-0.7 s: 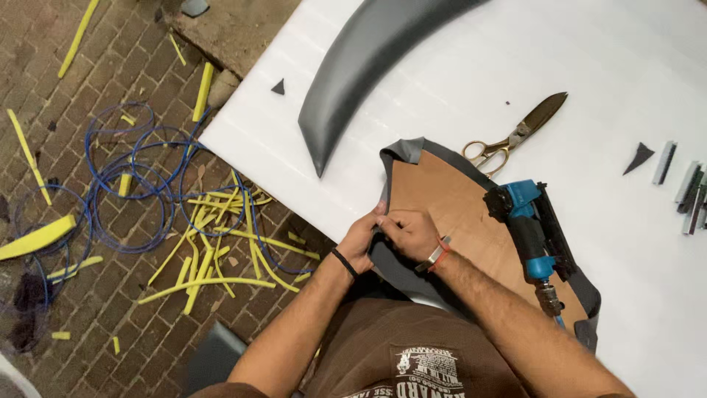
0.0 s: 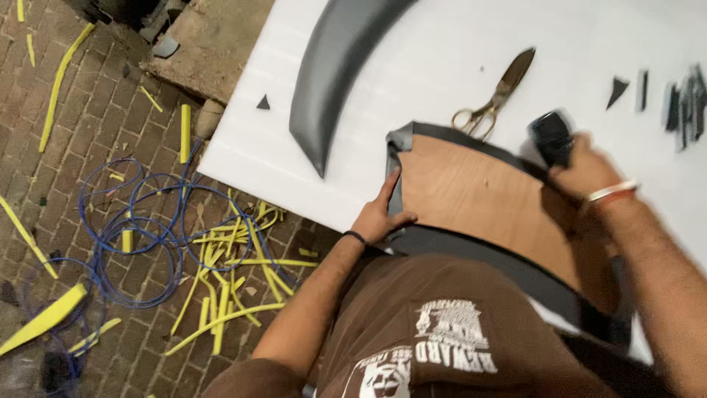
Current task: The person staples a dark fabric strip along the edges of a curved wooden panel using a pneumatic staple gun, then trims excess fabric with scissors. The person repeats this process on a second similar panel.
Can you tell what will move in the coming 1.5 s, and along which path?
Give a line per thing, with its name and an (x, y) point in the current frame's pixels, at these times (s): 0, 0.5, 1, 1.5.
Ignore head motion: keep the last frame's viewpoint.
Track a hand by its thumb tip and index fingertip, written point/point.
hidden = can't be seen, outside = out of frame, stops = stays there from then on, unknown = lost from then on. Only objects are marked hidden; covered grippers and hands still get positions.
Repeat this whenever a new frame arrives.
blue and black pneumatic staple gun: (557, 146) (431, 203) (493, 197) (542, 220)
curved wooden panel with dark fabric edging: (503, 210) (512, 201) (520, 216) (517, 221)
left hand: (415, 216)/(396, 167) (424, 226)/(403, 169) (420, 242)/(406, 180) (410, 160)/(399, 167)
right hand: (548, 169)/(573, 135) (444, 229)/(447, 211) (496, 230)/(513, 195) (471, 190)/(467, 165)

